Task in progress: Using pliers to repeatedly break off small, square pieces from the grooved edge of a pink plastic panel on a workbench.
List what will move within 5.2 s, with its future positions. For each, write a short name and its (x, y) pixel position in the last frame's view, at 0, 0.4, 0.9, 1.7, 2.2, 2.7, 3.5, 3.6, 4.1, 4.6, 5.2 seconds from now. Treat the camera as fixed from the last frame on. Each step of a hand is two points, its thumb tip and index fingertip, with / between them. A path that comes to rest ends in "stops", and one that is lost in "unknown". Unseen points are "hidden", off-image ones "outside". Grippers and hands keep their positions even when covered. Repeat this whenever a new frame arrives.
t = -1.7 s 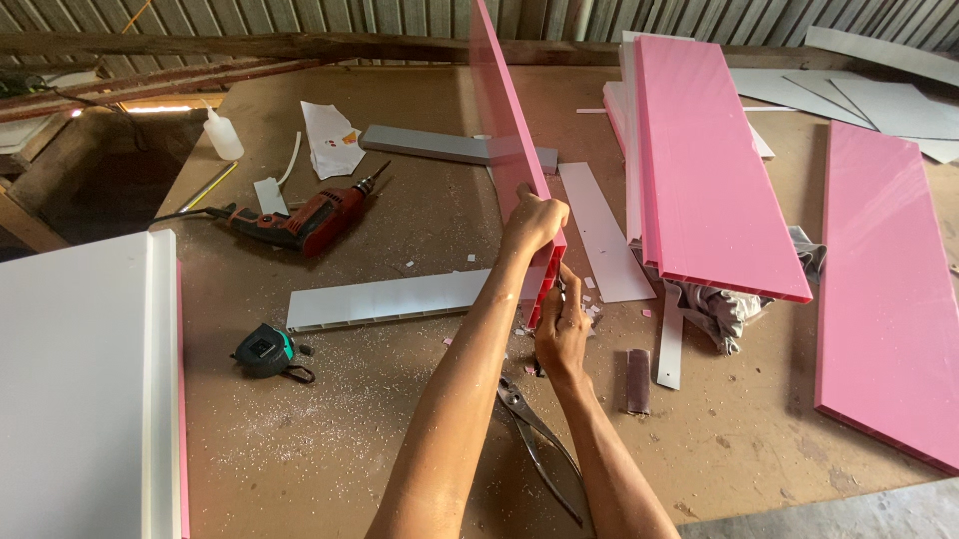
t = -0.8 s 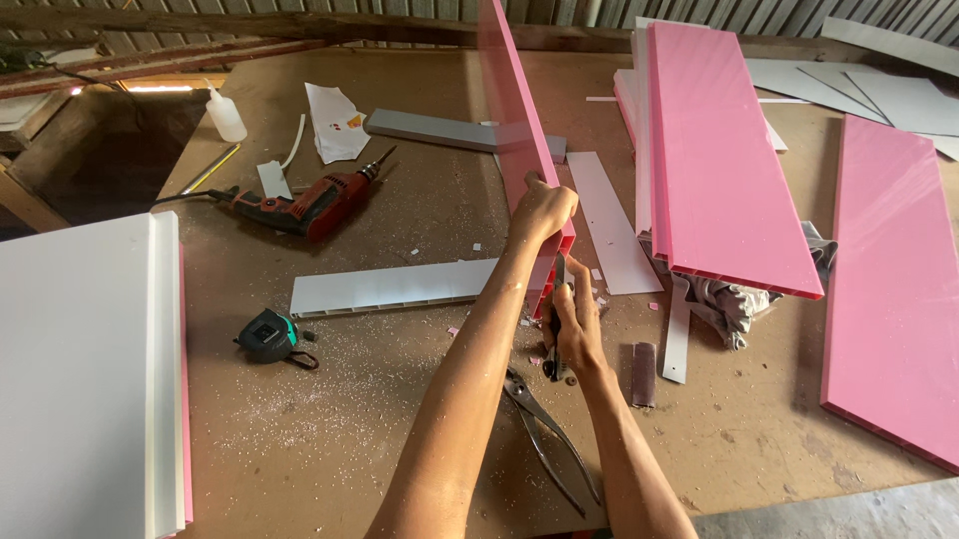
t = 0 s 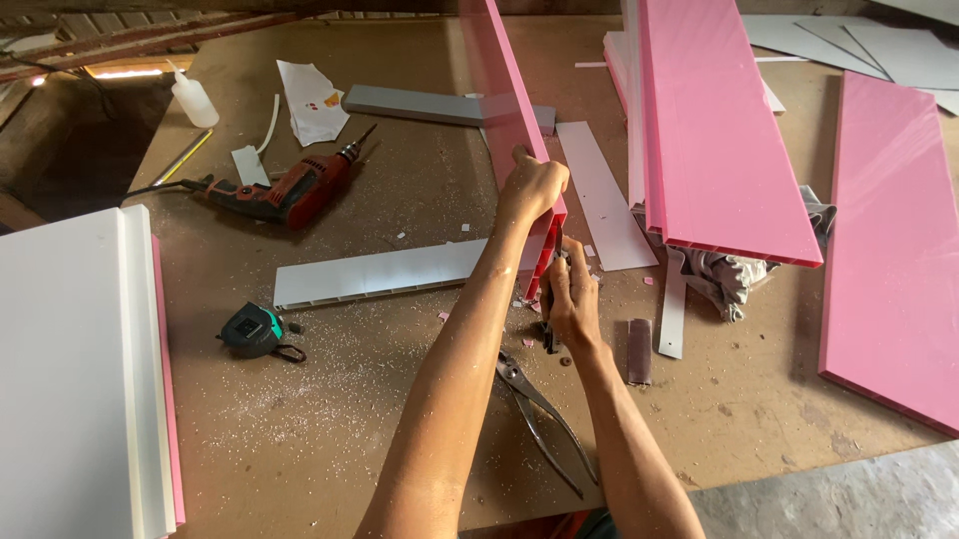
right hand: (562, 266)/(547, 249) (553, 269)/(553, 241) (556, 267)/(554, 240) (559, 271)/(556, 242) (564, 262)/(563, 233) (567, 260)/(561, 238) stops

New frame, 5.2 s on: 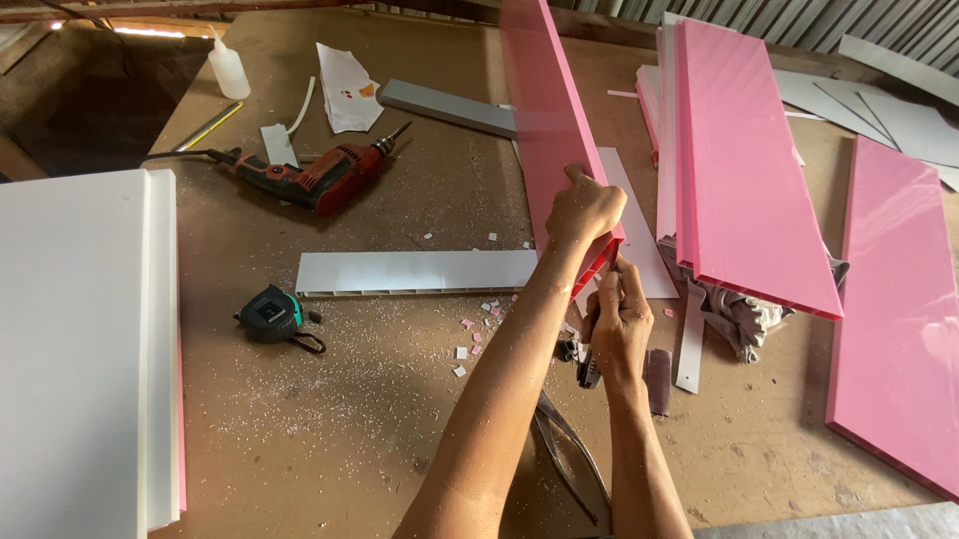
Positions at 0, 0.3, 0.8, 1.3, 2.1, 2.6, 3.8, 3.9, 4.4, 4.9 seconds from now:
pink hollow plastic panel: (556, 126) (560, 128) (566, 131) (576, 127) (557, 149) (551, 192) (546, 125) (550, 120) (558, 119) (544, 118)
silver and black utility knife: (596, 329) (597, 329) (593, 322) (626, 386) (591, 373) (630, 379) (630, 379) (630, 379) (650, 371) (600, 340)
left hand: (612, 206)/(573, 178) (619, 206)/(576, 177) (612, 202)/(581, 179) (620, 214)/(580, 183) (553, 217)/(532, 173) (493, 310)/(487, 273) (597, 204)/(553, 179) (593, 219)/(550, 183) (610, 222)/(556, 176) (596, 218)/(543, 173)
right hand: (616, 282)/(606, 264) (617, 279)/(605, 265) (608, 277)/(601, 263) (603, 338)/(600, 311) (587, 343)/(611, 321) (669, 293)/(599, 296) (569, 260)/(582, 229) (594, 309)/(618, 281) (648, 362)/(626, 351) (596, 307)/(598, 271)

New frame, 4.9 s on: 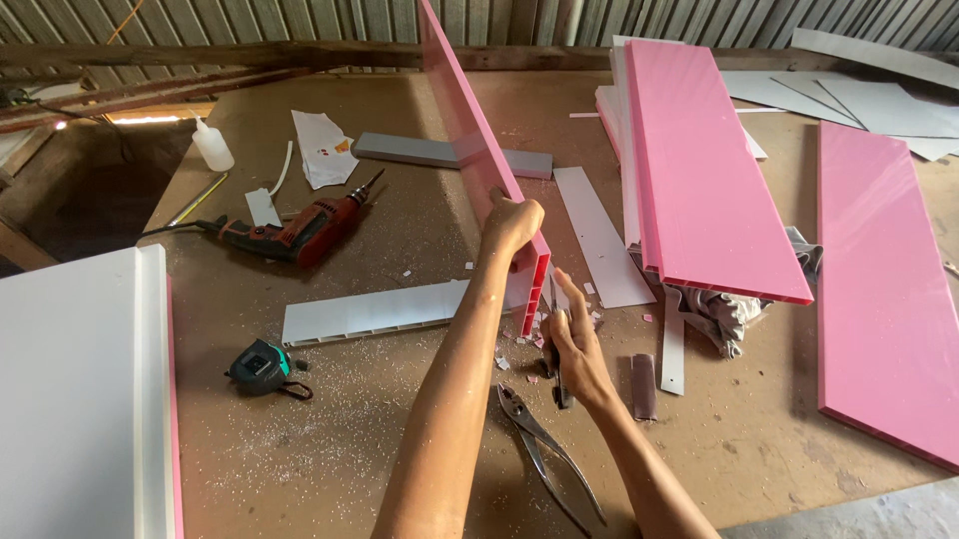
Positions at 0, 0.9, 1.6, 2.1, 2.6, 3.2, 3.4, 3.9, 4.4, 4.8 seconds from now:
silver and black utility knife: (557, 352) (544, 343) (545, 343) (543, 337) (543, 328) (553, 332) (553, 334) (554, 342) stops
left hand: (543, 237)/(494, 201) (541, 219)/(495, 195) stops
right hand: (557, 320)/(558, 285) (554, 292)/(545, 272) stops

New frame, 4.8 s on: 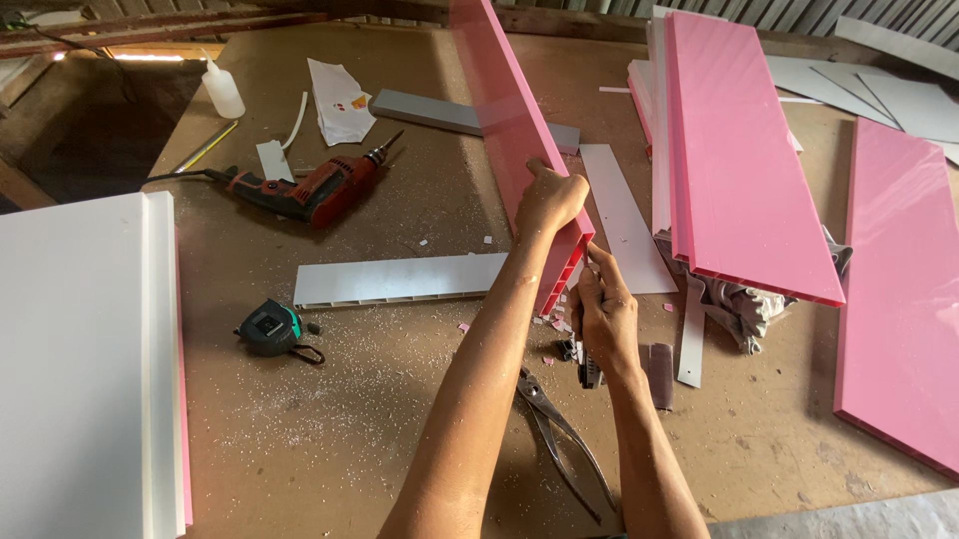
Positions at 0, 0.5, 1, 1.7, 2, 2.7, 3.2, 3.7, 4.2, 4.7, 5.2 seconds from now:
pink hollow plastic panel: (518, 132) (524, 132) (527, 129) (535, 130) (538, 135) (548, 137) (548, 138) (548, 133) (556, 130) (557, 134) (550, 118)
silver and black utility knife: (587, 329) (592, 328) (589, 326) (581, 318) (574, 323) (587, 322) (581, 314) (588, 323) (587, 316) (582, 317) (579, 312)
left hand: (577, 197)/(533, 171) (579, 197)/(541, 172) (581, 200)/(539, 169) (583, 205)/(541, 173) (578, 209)/(538, 171) (583, 218)/(544, 184) (584, 212)/(543, 183) (584, 211)/(542, 178) (594, 217)/(550, 182) (589, 213)/(547, 179) (586, 213)/(545, 182)
right hand: (588, 278)/(581, 254) (590, 277)/(583, 253) (590, 273)/(583, 253) (583, 271)/(576, 251) (572, 278)/(566, 252) (571, 277)/(564, 249) (556, 274)/(561, 242) (574, 279)/(569, 244) (581, 271)/(569, 244) (575, 270)/(567, 246) (570, 274)/(565, 242)

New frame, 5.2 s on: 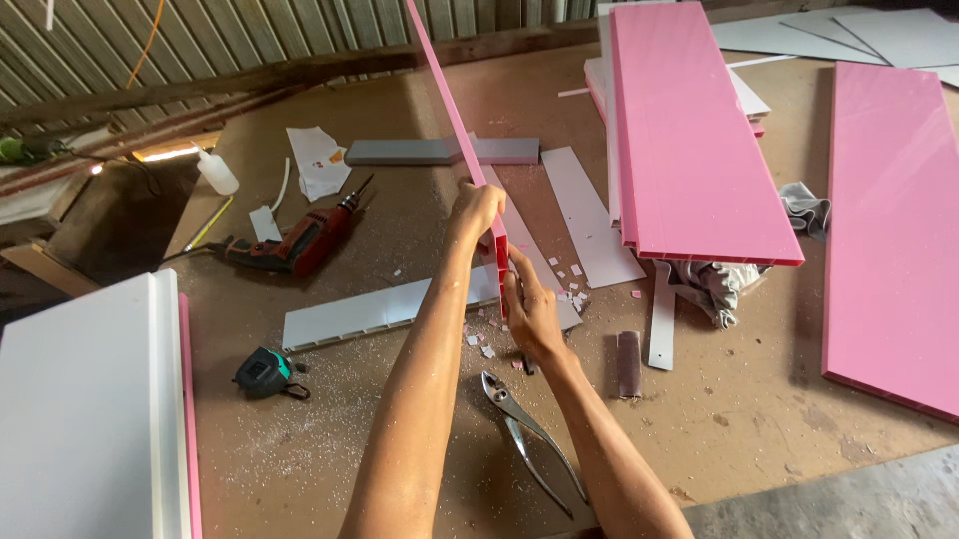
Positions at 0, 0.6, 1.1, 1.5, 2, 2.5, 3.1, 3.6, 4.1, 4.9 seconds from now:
silver and black utility knife: (520, 317) (516, 324) (513, 324) (520, 322) (533, 340) (582, 376) (604, 398) stops
dark brown folded sandpaper strip: (628, 364) (628, 364) (628, 364) (628, 364) (628, 364) (628, 364) (616, 332) (524, 280) stops
right hand: (511, 284)/(505, 255) (507, 281)/(504, 261) (509, 284)/(505, 259) (510, 282)/(504, 256) (524, 300)/(524, 266) (569, 373)/(581, 340) (617, 359)/(625, 343) (517, 297)/(518, 284) (520, 289)/(512, 283) (523, 288)/(514, 285)

